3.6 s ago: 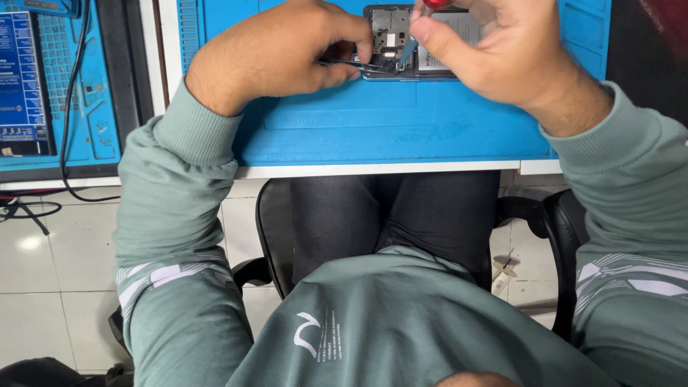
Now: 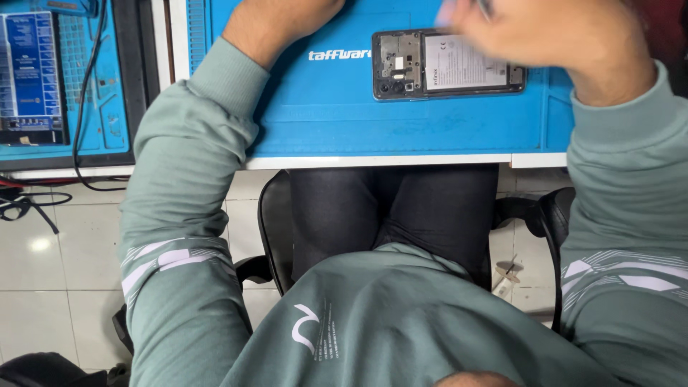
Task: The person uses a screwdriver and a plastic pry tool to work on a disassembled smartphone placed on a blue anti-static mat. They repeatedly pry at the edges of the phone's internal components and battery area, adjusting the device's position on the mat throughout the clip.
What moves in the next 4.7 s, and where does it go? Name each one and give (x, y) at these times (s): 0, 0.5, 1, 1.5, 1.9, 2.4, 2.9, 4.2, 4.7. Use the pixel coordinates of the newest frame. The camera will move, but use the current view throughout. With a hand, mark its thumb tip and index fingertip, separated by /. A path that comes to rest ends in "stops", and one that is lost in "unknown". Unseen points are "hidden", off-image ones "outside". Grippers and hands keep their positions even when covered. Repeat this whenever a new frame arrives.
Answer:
red-capped precision screwdriver: hidden (422, 30) (429, 21) (433, 16) (427, 16) (425, 22) (428, 16) (431, 14) (429, 21)
metal tweezers: hidden hidden hidden outside outside outside outside (360, 33) (361, 48)

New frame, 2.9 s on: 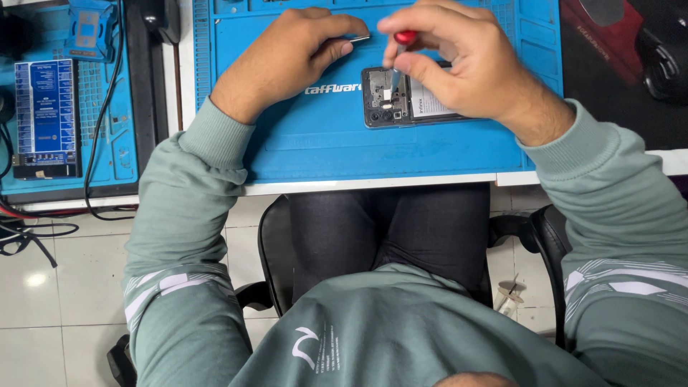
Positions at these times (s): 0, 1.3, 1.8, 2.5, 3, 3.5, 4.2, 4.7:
metal tweezers: (350, 40) (345, 73) (347, 85) hidden hidden hidden hidden hidden
left hand: (355, 48)/(365, 31) (355, 90)/(369, 76) (361, 100)/(373, 88) (359, 98)/(375, 95) (362, 99)/(374, 97) (362, 101)/(371, 101) (365, 100)/(367, 96) (367, 106)/(372, 98)
right hand: (396, 61)/(384, 31) (405, 65)/(404, 43) (413, 60)/(411, 49) (413, 58)/(414, 55) (404, 68)/(399, 43) (406, 68)/(406, 53) (400, 74)/(403, 62) (405, 79)/(406, 55)

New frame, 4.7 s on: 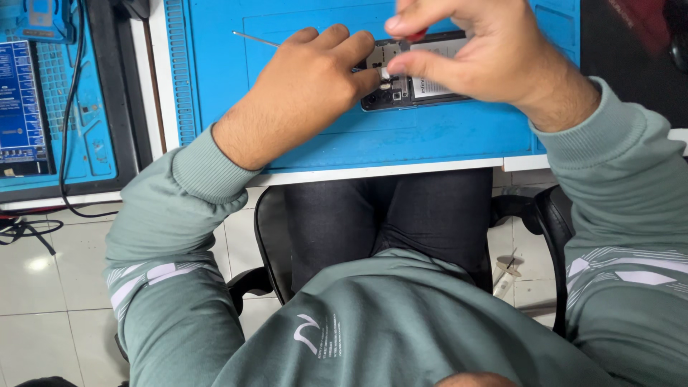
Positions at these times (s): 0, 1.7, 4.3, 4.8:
red-capped precision screwdriver: (405, 47) hidden (409, 9) (401, 12)
opened smartphone with exposed battery: (433, 72) (433, 72) (423, 75) (419, 78)

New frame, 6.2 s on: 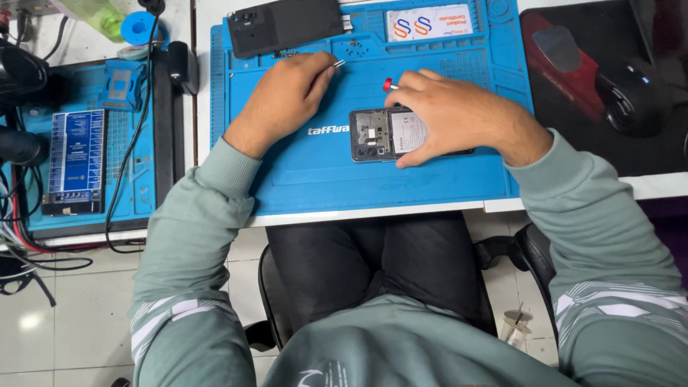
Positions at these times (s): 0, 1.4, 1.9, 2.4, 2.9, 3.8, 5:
red-capped precision screwdriver: (397, 87) (375, 111) (375, 118) (370, 129) (374, 123) (373, 109) (373, 114)
metal tweezers: (334, 66) hidden hidden (343, 93) (331, 142) (336, 132) (344, 143)
right hand: (406, 167)/(392, 105) (386, 100)/(385, 105) (379, 113)/(381, 105) (358, 148)/(363, 113) (366, 132)/(362, 111) (372, 119)/(364, 95) (380, 112)/(377, 106)

